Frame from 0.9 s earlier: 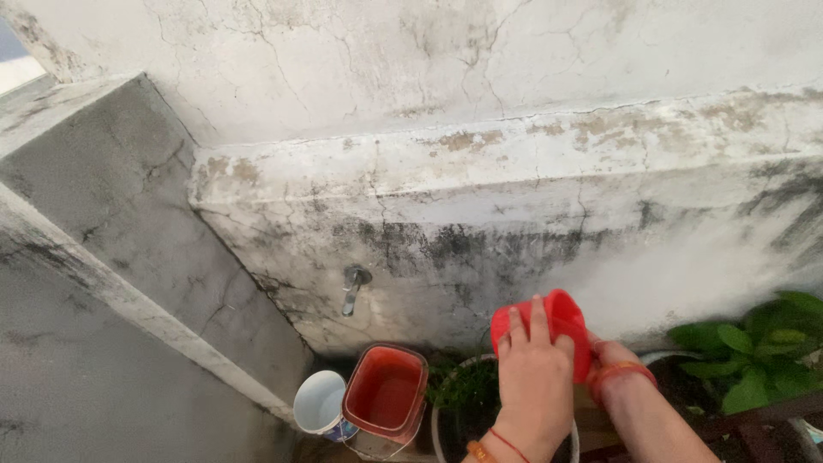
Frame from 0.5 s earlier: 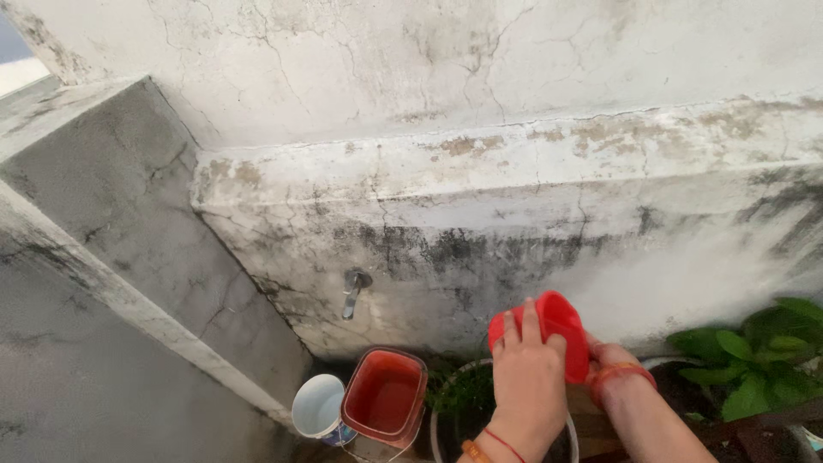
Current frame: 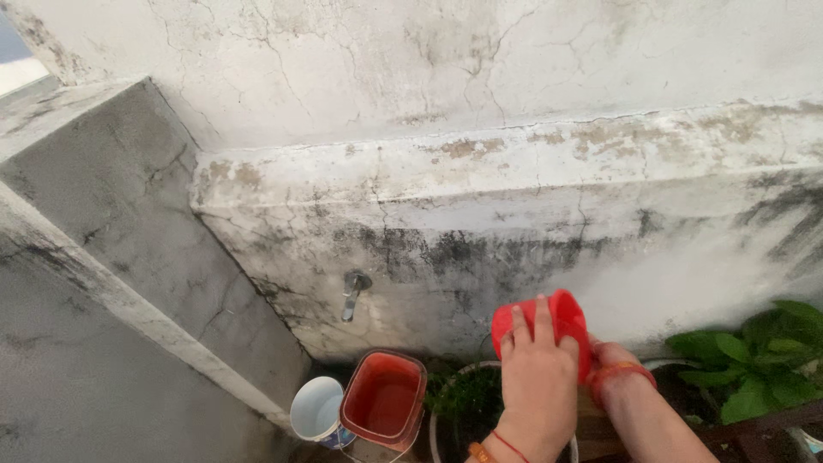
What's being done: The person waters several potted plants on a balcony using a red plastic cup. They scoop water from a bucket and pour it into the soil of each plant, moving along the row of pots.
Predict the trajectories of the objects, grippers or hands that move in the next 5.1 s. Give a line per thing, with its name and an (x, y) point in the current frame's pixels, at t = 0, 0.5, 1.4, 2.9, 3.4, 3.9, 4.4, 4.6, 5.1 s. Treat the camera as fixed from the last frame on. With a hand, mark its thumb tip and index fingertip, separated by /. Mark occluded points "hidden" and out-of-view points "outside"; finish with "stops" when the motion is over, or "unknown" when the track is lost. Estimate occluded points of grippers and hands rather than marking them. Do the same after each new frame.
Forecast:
red plastic cup: (547, 332) (541, 329) (552, 330) (532, 312) (536, 301) (546, 303) (553, 306) stops
left hand: (564, 371)/(560, 348) (551, 369)/(547, 344) (539, 368)/(537, 348) (494, 305)/(501, 305) (500, 309)/(507, 304) (498, 294)/(499, 301) (500, 291)/(502, 299) (501, 293)/(505, 301) (504, 289)/(514, 295)
right hand: (584, 332)/(556, 315) (580, 329)/(552, 314) (592, 325)/(577, 305) (533, 354)/(529, 261) (529, 349)/(542, 250) (537, 349)/(555, 255) (544, 349)/(564, 265) (546, 347)/(565, 258) (548, 347)/(569, 258)

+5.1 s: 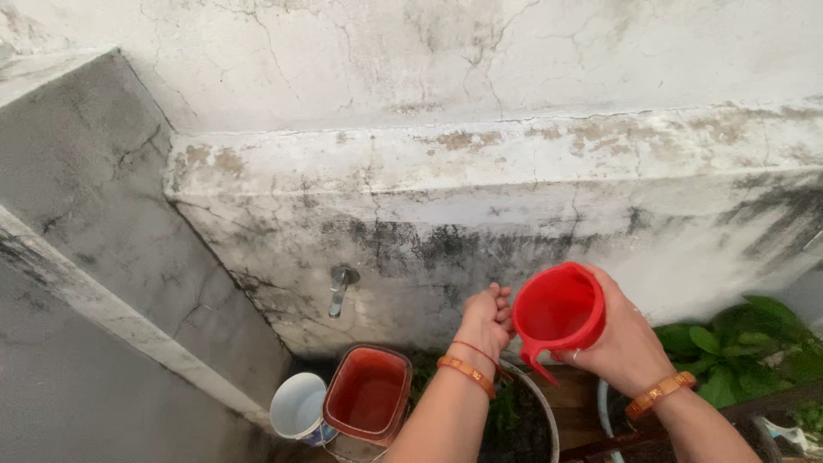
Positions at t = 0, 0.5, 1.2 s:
red plastic cup: (558, 310) (556, 313) (543, 318)
left hand: (495, 285)/(505, 292) (497, 294)/(503, 290) (498, 305)/(509, 300)
right hand: (544, 354)/(573, 262) (542, 357)/(565, 267) (542, 363)/(549, 264)

